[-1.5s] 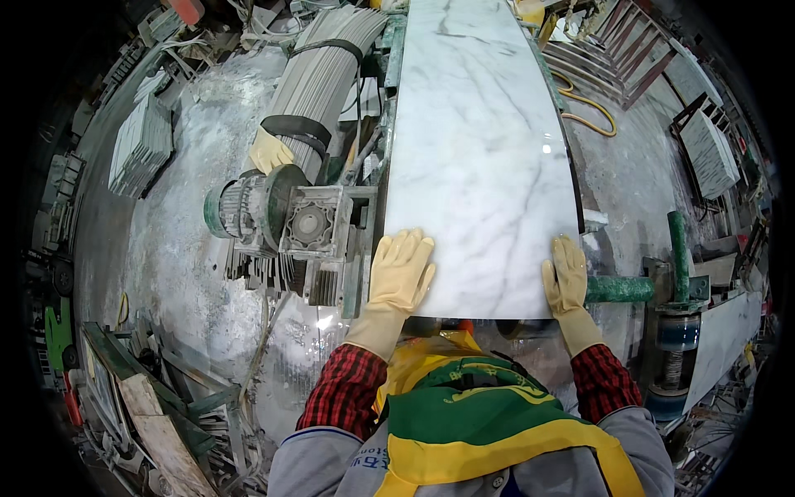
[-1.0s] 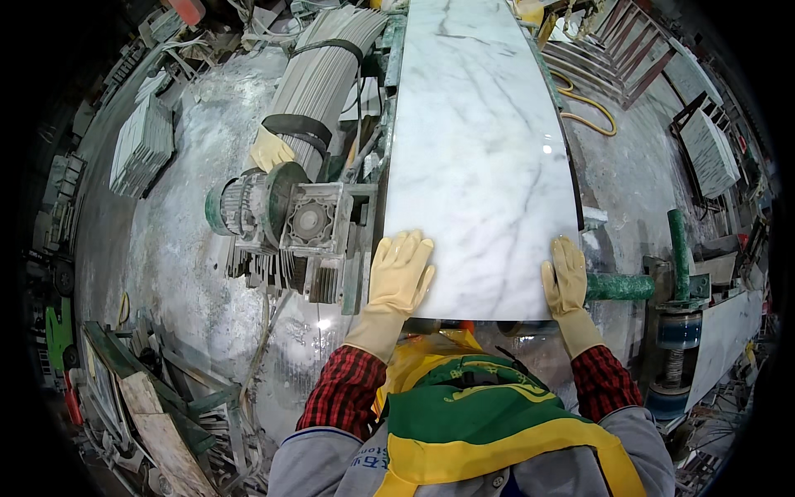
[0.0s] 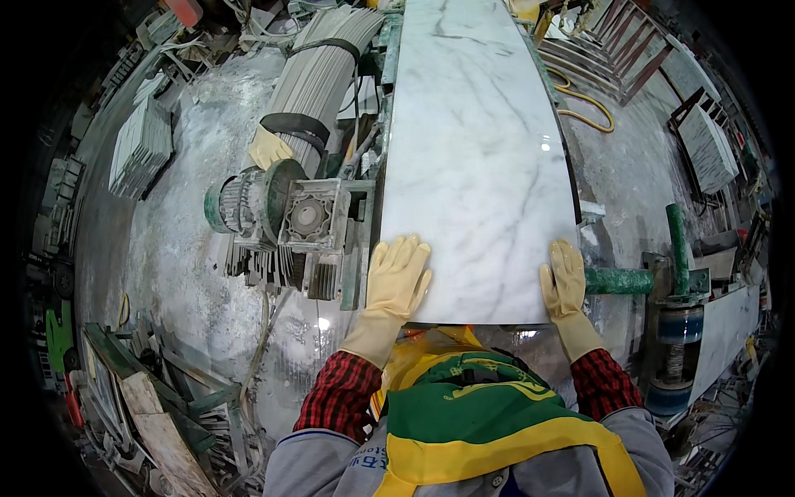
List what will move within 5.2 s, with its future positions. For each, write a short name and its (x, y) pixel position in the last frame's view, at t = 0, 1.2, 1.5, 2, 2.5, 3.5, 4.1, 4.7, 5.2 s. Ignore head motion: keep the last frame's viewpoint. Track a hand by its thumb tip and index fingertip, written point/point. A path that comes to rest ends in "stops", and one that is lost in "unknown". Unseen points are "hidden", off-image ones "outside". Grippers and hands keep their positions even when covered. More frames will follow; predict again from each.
white marble tile: (477, 217) (482, 229) (481, 237) (478, 243) (480, 250) (478, 255) (479, 256) (476, 247) (518, 285)
left hand: (427, 273)/(426, 247) (423, 286)/(422, 258) (419, 289)/(418, 262) (417, 292)/(418, 266) (376, 308)/(371, 295) (380, 315)/(379, 306) (391, 320)/(388, 300) (478, 165)/(455, 154) (475, 235)/(455, 214)
right hand: (546, 269)/(554, 244) (544, 283)/(553, 260) (547, 295)/(553, 272) (560, 326)/(572, 310) (537, 328)/(522, 341) (527, 337)/(521, 345) (519, 341)/(518, 348) (506, 336)/(497, 338) (523, 352)/(517, 344)

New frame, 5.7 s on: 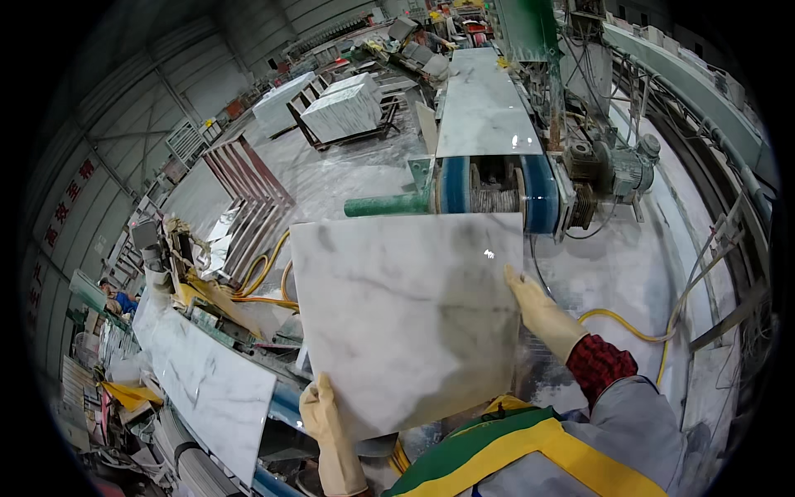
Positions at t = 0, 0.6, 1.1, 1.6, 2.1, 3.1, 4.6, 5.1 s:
white marble tile: (410, 319) (487, 259) (491, 235) (492, 203) (493, 196) (489, 201) (491, 172) (493, 169)
left hand: (322, 376)/(332, 388) (404, 272)/(413, 285) (423, 230)/(425, 246) (429, 213)/(430, 230) (430, 207)/(431, 223) (429, 216)/(429, 232) (419, 237)/(431, 240) (422, 233)/(432, 236)
right hand: (505, 271)/(510, 275) (551, 223)/(554, 227) (559, 213)/(563, 219) (560, 238)/(563, 250) (557, 224)/(563, 240) (558, 236)/(567, 251) (488, 233)/(484, 215) (443, 237)/(434, 223)

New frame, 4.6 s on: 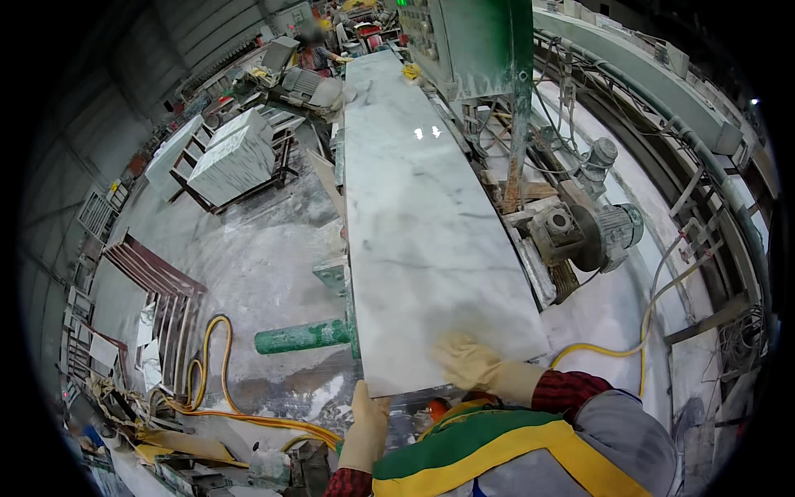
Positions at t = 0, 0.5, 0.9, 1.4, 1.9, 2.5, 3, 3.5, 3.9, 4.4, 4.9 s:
white marble tile: (437, 292) (440, 290) (444, 289) (443, 286) (421, 273) stops
left hand: (360, 381)/(375, 380) (361, 377)/(374, 374) (359, 374)/(370, 368) (359, 370)/(369, 366) (308, 416)/(320, 414) outside outside outside outside outside outside
right hand: (448, 371)/(436, 345) (391, 387)/(375, 373) (478, 362)/(467, 342) (554, 345)/(559, 331) (524, 383)/(525, 376) (488, 368)/(490, 365) (462, 374)/(463, 369) (510, 410)/(514, 406) (530, 440)/(530, 436) (510, 454)/(504, 447) (528, 496)/(520, 490)

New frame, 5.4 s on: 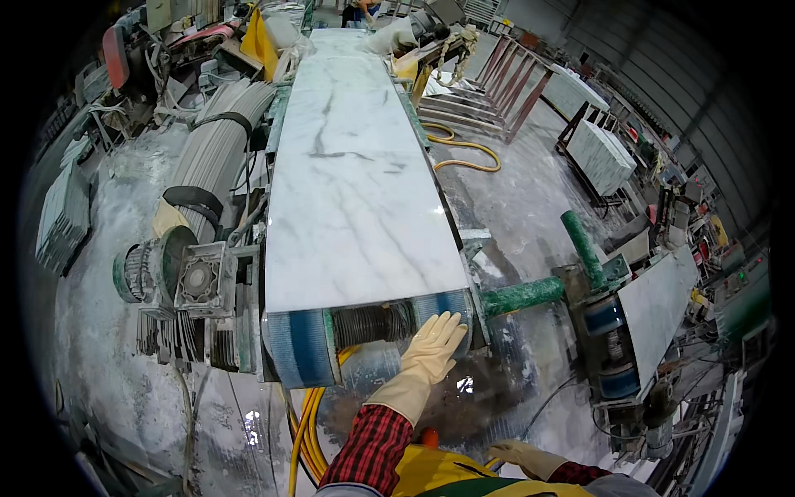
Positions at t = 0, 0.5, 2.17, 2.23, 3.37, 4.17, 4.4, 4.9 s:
left hand: (452, 360)/(463, 325) (451, 362)/(459, 326) (378, 471)/(371, 461) (376, 472)/(369, 463) (403, 471)/(396, 456) stops
right hand: (490, 451)/(488, 448) (484, 452)/(478, 444) (456, 459)/(454, 457) (454, 460)/(450, 458) (442, 452)/(434, 442) (429, 462)/(421, 449) stops

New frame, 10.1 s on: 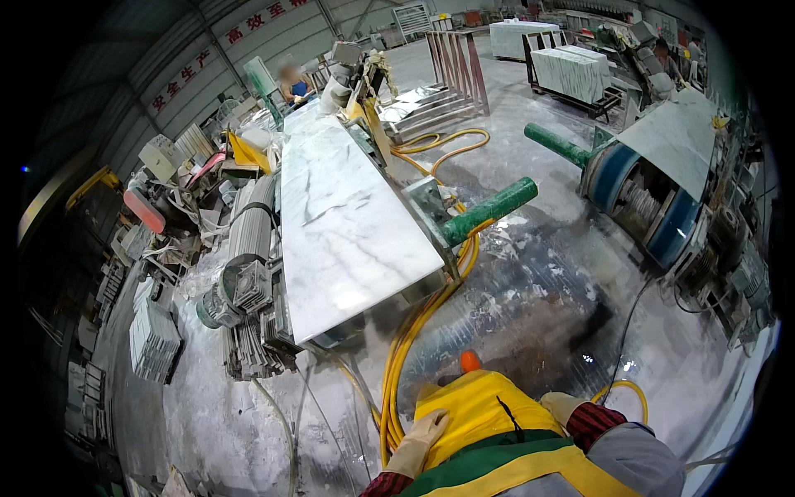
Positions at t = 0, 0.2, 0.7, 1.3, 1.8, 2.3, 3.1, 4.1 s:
white marble tile: (353, 247) (353, 247) (353, 247) (353, 247) (345, 264) (363, 269) (361, 233) (344, 173)
left hand: (449, 418)/(445, 411) (447, 418)/(445, 410) (400, 382)/(399, 376) (354, 331)/(365, 332) (352, 331)/(366, 327) (347, 330)/(362, 326) (355, 342)/(367, 340) (318, 252)/(310, 234)

